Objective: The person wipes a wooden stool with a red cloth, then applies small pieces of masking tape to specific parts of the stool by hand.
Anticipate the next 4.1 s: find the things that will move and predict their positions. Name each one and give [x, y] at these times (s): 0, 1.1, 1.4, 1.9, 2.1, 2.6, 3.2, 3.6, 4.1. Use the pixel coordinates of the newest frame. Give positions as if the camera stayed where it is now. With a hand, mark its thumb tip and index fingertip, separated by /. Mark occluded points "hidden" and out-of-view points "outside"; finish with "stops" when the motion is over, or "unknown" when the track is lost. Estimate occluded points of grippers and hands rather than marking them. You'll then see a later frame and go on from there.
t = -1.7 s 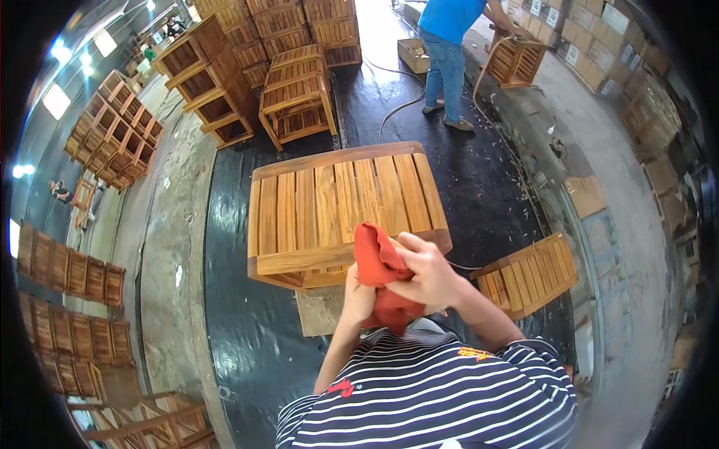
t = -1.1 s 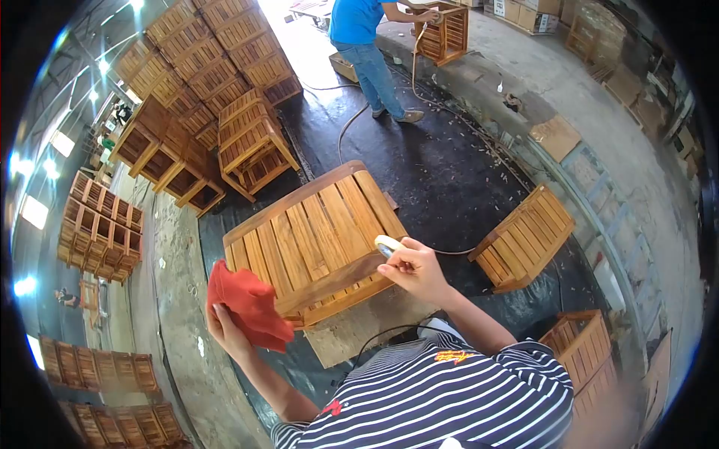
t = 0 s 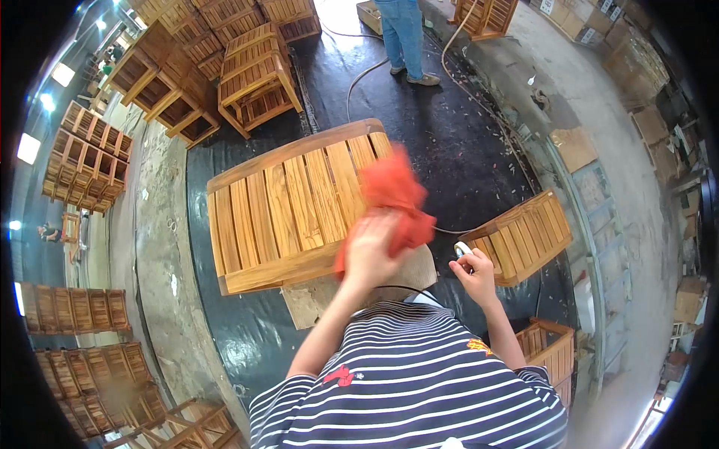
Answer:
slatted wooden stool: [306, 205] [309, 206] [314, 215] [315, 221] [314, 221] [315, 207] stops
red cloth: [393, 208] [231, 292] [221, 292] [212, 286] [212, 287] [223, 290] [244, 258] stops
roll of masking tape: [463, 254] [426, 206] [433, 198] [386, 190] [360, 206] [363, 218] stops
left hand: [409, 249]/[400, 216] [214, 273]/[217, 259] [209, 284]/[201, 274] [211, 290]/[200, 282] [211, 288]/[199, 279] [215, 292]/[208, 292] [155, 447]/outside unknown
right hand: [453, 265]/[459, 267] [415, 205]/[417, 203] [424, 210]/[430, 197] [398, 222]/[391, 210] [373, 259]/[361, 239] [371, 275]/[361, 256] [583, 383]/[628, 354] unknown

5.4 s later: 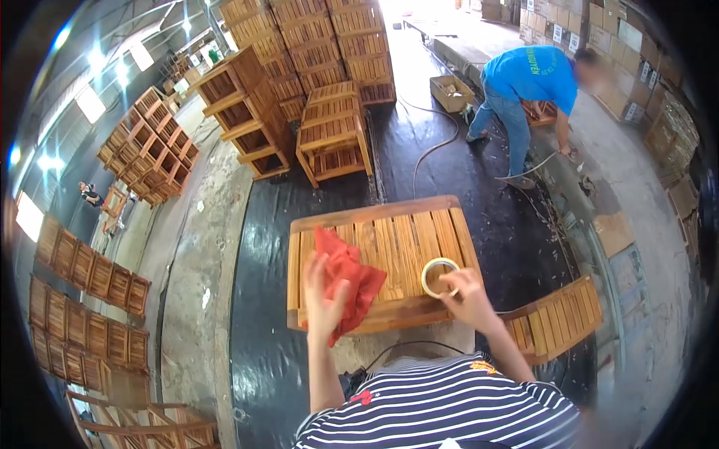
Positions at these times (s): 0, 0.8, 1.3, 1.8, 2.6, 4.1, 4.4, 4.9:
red cloth: [346, 281] [482, 253] [454, 225] [422, 313] [298, 242] [306, 272] [316, 380] [499, 284]
roll of masking tape: [440, 278] [530, 323] [533, 334] [514, 303] [482, 262] [481, 261] [482, 268] [529, 276]
left hand: [347, 284]/[324, 261] [469, 275]/[479, 266] [477, 230]/[473, 223] [409, 322]/[410, 305] [305, 220]/[295, 215] [284, 259]/[282, 258] [315, 354]/[318, 348] [424, 301]/[416, 276]
right hand: [444, 297]/[446, 281] [527, 332]/[527, 333] [539, 334]/[536, 336] [518, 298]/[517, 297] [479, 264]/[482, 268] [481, 262]/[483, 266] [475, 273]/[478, 280] [504, 290]/[527, 269]

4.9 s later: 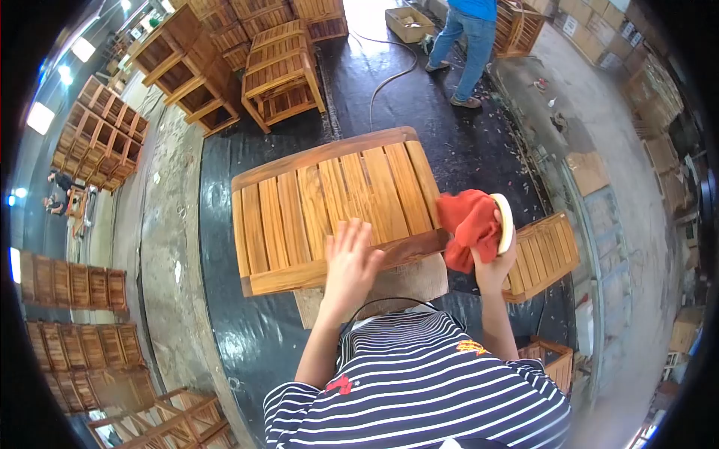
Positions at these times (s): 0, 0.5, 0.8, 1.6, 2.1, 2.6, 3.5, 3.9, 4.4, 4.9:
red cloth: [467, 227] [406, 142] [416, 174] [537, 251] [531, 244] stops
roll of masking tape: [502, 222] [410, 117] [432, 152] [563, 270] [497, 261] [451, 180] [452, 190] [448, 191] [458, 189] [460, 203]
left hand: [381, 252]/[368, 224] [365, 238]/[347, 211] [365, 238]/[347, 212] [381, 238]/[367, 213] [401, 148]/[403, 130] [393, 141]/[391, 127] [398, 138]/[393, 126] [397, 139]/[393, 127] [436, 174]/[444, 166] [450, 213]/[459, 195]
right hand: [473, 240]/[499, 214] [396, 126]/[408, 112] [416, 164]/[427, 150] [552, 251]/[563, 256] [509, 255]/[499, 257] [443, 196]/[433, 177] [443, 208]/[432, 190] [436, 205]/[427, 187] [450, 203]/[441, 196] [463, 216]/[462, 208]

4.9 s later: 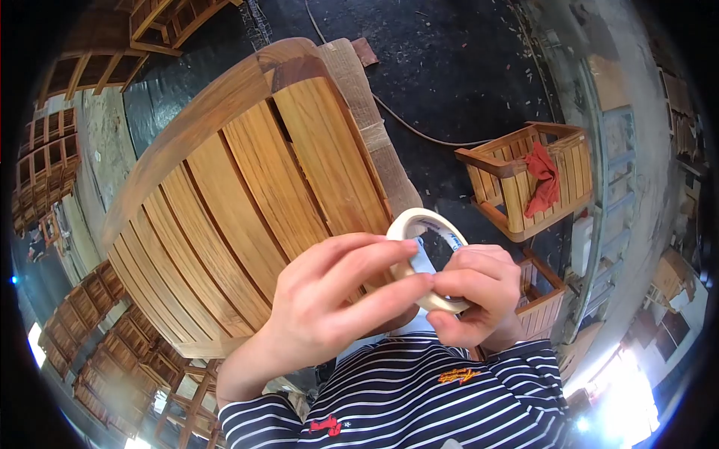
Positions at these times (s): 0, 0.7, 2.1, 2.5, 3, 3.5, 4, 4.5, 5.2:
roll of masking tape: [429, 258] [435, 247] [454, 197] [400, 178] [391, 207] [444, 194] [442, 211] [424, 200] [453, 281]
small piece of masking tape: hidden hidden [423, 225] [356, 216] stops
left hand: [400, 300]/[425, 269] [399, 297]/[392, 277] [380, 268]/[379, 223] [321, 211]/[291, 138] [343, 209]/[269, 112] [346, 256]/[328, 192] [360, 267]/[349, 215] [371, 276]/[344, 213] [360, 332]/[346, 283]
right hand: [429, 311]/[432, 281] [427, 297]/[418, 271] [433, 222]/[437, 220] [364, 222]/[376, 210] [352, 209]/[354, 184] [372, 271]/[389, 188] [366, 265]/[372, 216] [370, 258]/[384, 199] [412, 287]/[448, 254]

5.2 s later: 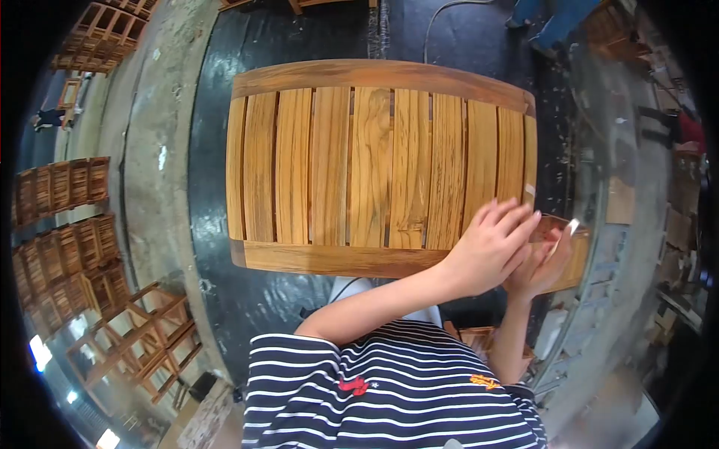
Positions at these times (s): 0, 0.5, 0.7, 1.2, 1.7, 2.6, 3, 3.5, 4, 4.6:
slatted wooden stool: [382, 168] [382, 168] [382, 168] [382, 168] [382, 168] [384, 155] [379, 201] [371, 268] [371, 289] [384, 177]
roll of masking tape: [565, 236] [491, 289] [477, 288] [520, 299] [529, 281] [529, 207] [517, 262] [528, 285] [526, 263] [523, 238]
small piece of masking tape: hidden hidden hidden [460, 342] [489, 289] [555, 194] [543, 257] [569, 271] [558, 295] [551, 231]
left hand: [526, 251]/[536, 214] [465, 318]/[470, 310] [459, 324]/[458, 313] [446, 349]/[444, 337] [424, 242]/[415, 199] [249, 161]/[226, 144] [241, 245]/[218, 218] [220, 284]/[209, 258] [219, 309]/[224, 285] [242, 252]/[228, 227]
right hand: [543, 239]/[564, 223] [483, 312]/[503, 291] [479, 313]/[472, 309] [523, 329]/[522, 294] [497, 294]/[501, 293] [538, 203]/[548, 195] [524, 269]/[538, 254] [544, 285]/[558, 264] [531, 313]/[554, 286] [538, 241]/[546, 221]

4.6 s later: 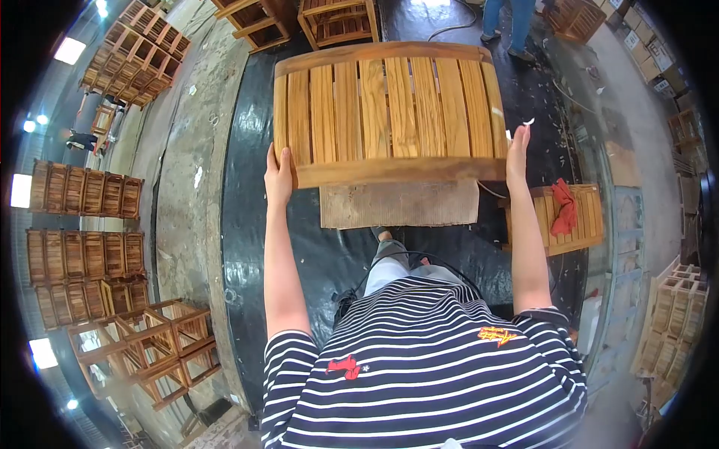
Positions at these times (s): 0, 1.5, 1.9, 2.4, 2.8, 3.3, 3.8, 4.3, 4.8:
slatted wooden stool: [391, 116] [389, 75] [388, 103] [392, 135] [394, 133] [393, 135] [392, 130] [370, 139] [359, 138]
small piece of masking tape: [528, 122] hidden [495, 86] [495, 114] [503, 160] [501, 165] [490, 139] [474, 149] [463, 159]
left hand: [283, 151]/[273, 145] [289, 104]/[304, 104] [293, 85]/[303, 115] [307, 109]/[303, 120] [299, 168]/[297, 175] [282, 194]/[292, 191] [299, 123]/[309, 128] [289, 130]/[294, 140] [268, 109]/[267, 122]
right hand: [518, 127]/[523, 122] [498, 78]/[488, 74] [489, 72]/[495, 89] [485, 108]/[495, 116] [503, 157]/[504, 166] [503, 164]/[506, 171] [493, 139]/[495, 144] [479, 151]/[480, 156] [468, 159]/[470, 163]

